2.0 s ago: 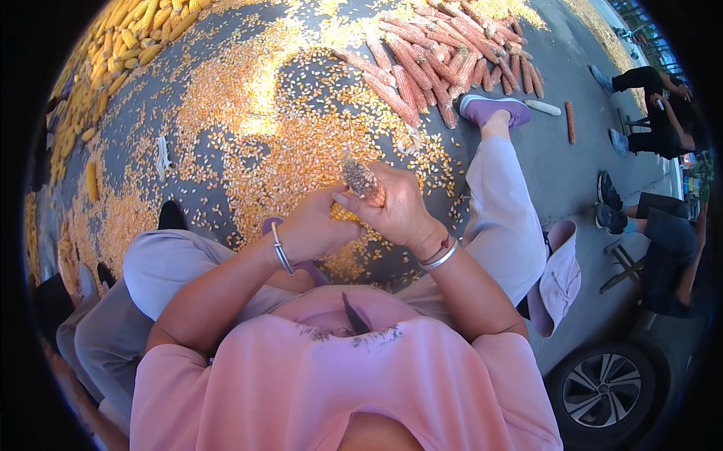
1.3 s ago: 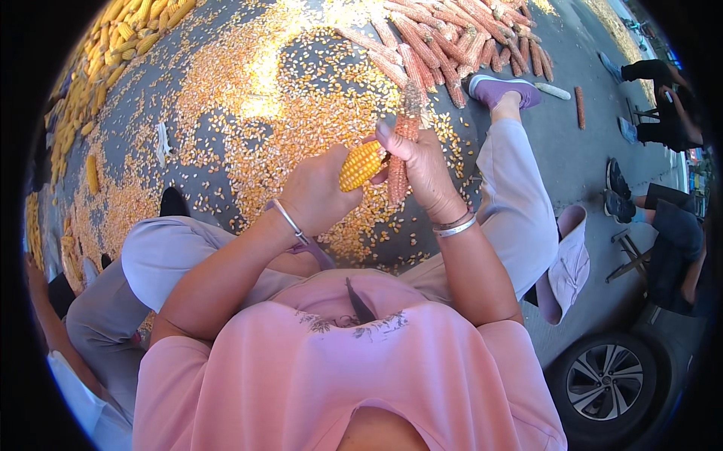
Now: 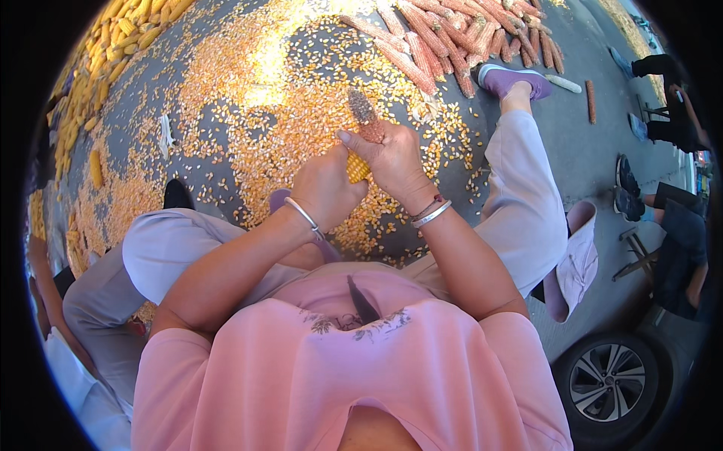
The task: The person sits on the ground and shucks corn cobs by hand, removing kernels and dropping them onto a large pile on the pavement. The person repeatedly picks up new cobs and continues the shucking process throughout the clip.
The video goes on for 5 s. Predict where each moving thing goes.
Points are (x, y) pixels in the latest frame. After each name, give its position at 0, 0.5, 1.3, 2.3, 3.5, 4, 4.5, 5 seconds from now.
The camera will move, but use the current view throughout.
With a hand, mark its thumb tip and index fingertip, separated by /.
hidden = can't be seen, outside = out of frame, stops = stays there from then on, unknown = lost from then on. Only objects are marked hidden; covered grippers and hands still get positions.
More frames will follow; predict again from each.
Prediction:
yellow ear of corn: (356, 168) (366, 156) (369, 157) (363, 163) (357, 161) (353, 163) (353, 158) (358, 156)
bare reddish corn cob: (367, 122) (403, 136) (401, 136) (388, 141) (387, 138) (376, 131) (379, 134) (388, 140)
left hand: (362, 183)/(343, 164) (367, 177)/(357, 152) (366, 178)/(351, 157) (352, 184)/(342, 161) (364, 187)/(355, 170) (345, 182)/(332, 167) (350, 180)/(335, 163) (365, 187)/(359, 176)
right hand: (339, 138)/(364, 147) (379, 111)/(372, 133) (383, 105)/(373, 133) (361, 121)/(365, 142) (364, 121)/(362, 141) (351, 129)/(356, 145) (353, 124)/(352, 136) (366, 117)/(363, 135)

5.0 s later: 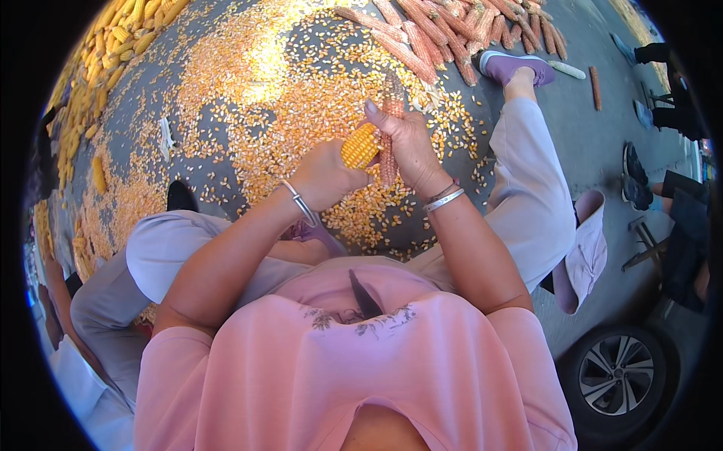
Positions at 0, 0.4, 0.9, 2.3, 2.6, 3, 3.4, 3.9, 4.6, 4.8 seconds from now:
yellow ear of corn: (359, 148) (359, 157) hidden (361, 150) (341, 190) (360, 161) (350, 170) (366, 147) (356, 165) (351, 155)
bare reddish corn cob: (390, 131) (379, 115) (361, 127) (393, 134) (355, 134) (377, 140) (352, 133) (396, 131) stops
left hand: (368, 179)/(361, 169) (366, 190)/(356, 174) (377, 178)/(370, 172) (373, 178)/(365, 176) (374, 181)/(368, 174) (364, 184)/(347, 178) (364, 183)/(355, 166) (379, 174)/(371, 161) (366, 137)/(374, 158) (376, 156)/(375, 161)
right hand: (365, 108)/(363, 126) (348, 127)/(363, 130) (339, 142)/(349, 135) (367, 108)/(360, 128) (331, 152)/(356, 144) (348, 120)/(355, 137) (326, 148)/(351, 143) (377, 104)/(376, 124) (377, 114)/(372, 123) (370, 124)/(368, 126)

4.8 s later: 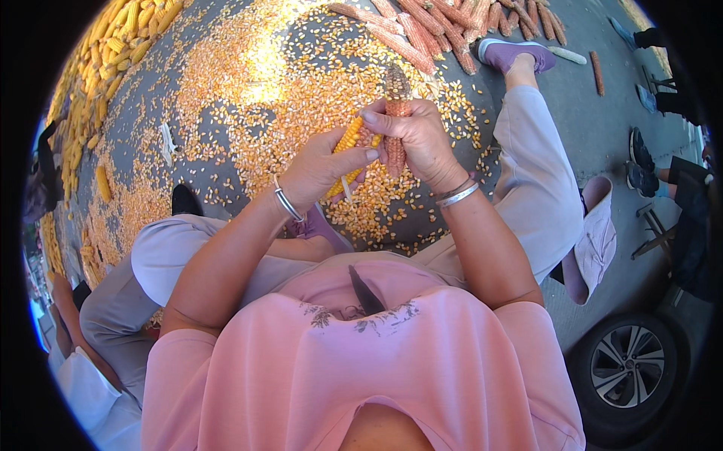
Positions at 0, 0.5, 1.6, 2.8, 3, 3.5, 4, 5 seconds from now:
yellow ear of corn: (349, 149) (351, 160) (350, 165) (350, 167) (344, 173) (350, 178) (352, 182) (356, 166)
bare reddish corn cob: (396, 120) (400, 120) (399, 119) (393, 122) (387, 125) (391, 140) (398, 131) (409, 146)
left hand: (374, 148)/(374, 153) (361, 128)/(376, 147) (358, 130)/(369, 149) (355, 135)/(367, 152) (348, 144)/(363, 155) (365, 154)/(371, 152) (380, 161)/(383, 145) (350, 130)/(370, 151)
right hand: (366, 116)/(364, 119) (371, 113)/(367, 116) (368, 116)/(368, 121) (362, 123)/(365, 128) (359, 127)/(361, 131) (365, 128)/(368, 131) (369, 139)/(374, 141) (386, 140)/(375, 137)

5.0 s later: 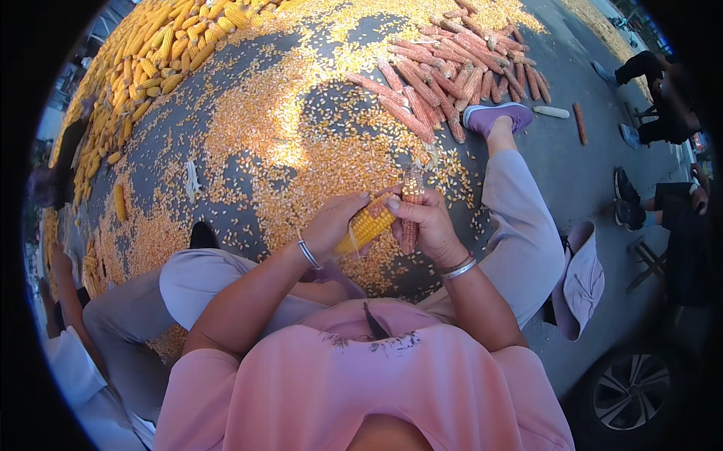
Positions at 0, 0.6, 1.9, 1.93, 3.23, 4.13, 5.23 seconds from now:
yellow ear of corn: (368, 223) (371, 230) (371, 225) (372, 227) (370, 230) (373, 236) (378, 243)
left hand: (365, 193)/(380, 211) (374, 206)/(381, 226) (369, 205)/(364, 216) (370, 206)/(364, 216) (364, 214)/(370, 213) (364, 215)/(373, 217) (371, 223)/(373, 230)
right hand: (393, 203)/(385, 200) (388, 197)/(385, 207) (382, 193)/(380, 218) (382, 193)/(381, 218) (379, 205)/(381, 208) (393, 202)/(387, 199) (391, 209)/(387, 201)

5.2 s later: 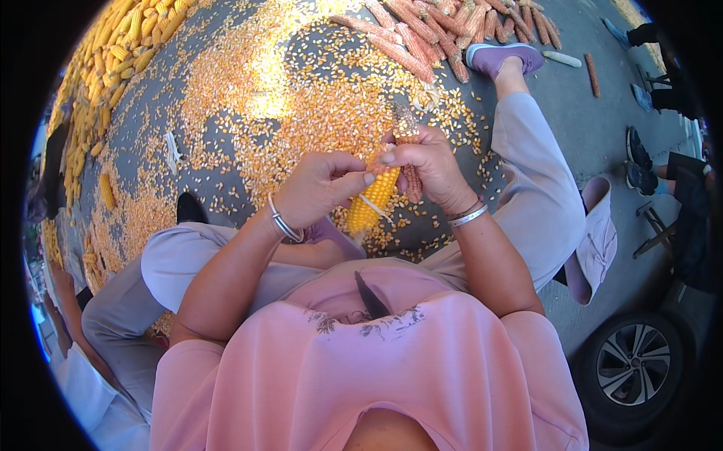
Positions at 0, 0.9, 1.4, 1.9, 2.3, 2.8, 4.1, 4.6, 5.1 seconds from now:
yellow ear of corn: (374, 196) (369, 194) (371, 196) (368, 202) (369, 197) (364, 194) (359, 202) (366, 185) (368, 193)
bare reddish corn cob: (409, 154) (399, 155) (399, 155) (393, 158) (401, 160) (401, 163) (396, 162) (408, 155) (404, 160)
left hand: (365, 173)/(367, 181) (360, 174)/(364, 177) (363, 180)/(364, 181) (360, 178)/(363, 183) (361, 169)/(368, 172) (364, 174)/(360, 184) (349, 172)/(364, 179) (359, 173)/(367, 167) (364, 179)/(367, 181)
right hand: (388, 154)/(382, 146) (376, 157)/(378, 162) (371, 157)/(379, 163) (369, 162)/(376, 170) (377, 155)/(379, 165) (373, 149)/(377, 167) (369, 159)/(371, 172) (383, 141)/(380, 153) (375, 147)/(378, 154)

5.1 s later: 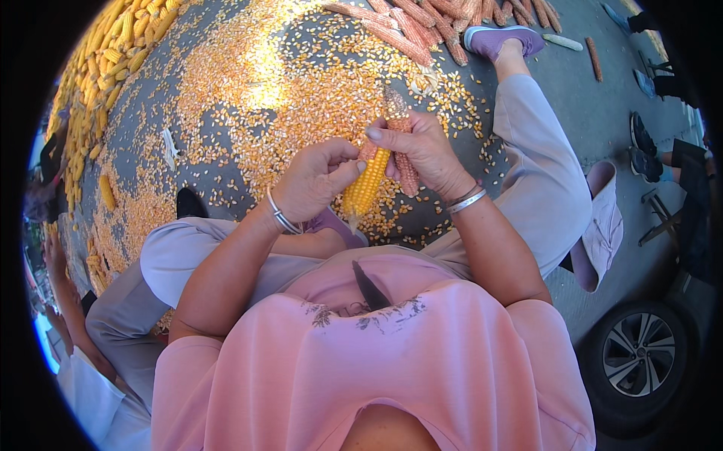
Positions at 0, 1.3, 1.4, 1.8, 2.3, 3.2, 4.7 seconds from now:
yellow ear of corn: (366, 178) (379, 181) (378, 182) stops
right hand: (372, 131)/(375, 138) (382, 129)/(380, 123) (381, 131)/(379, 125) (374, 135)/(373, 127) (375, 134)/(373, 127) (366, 140)/(371, 136) (371, 137)/(376, 130)

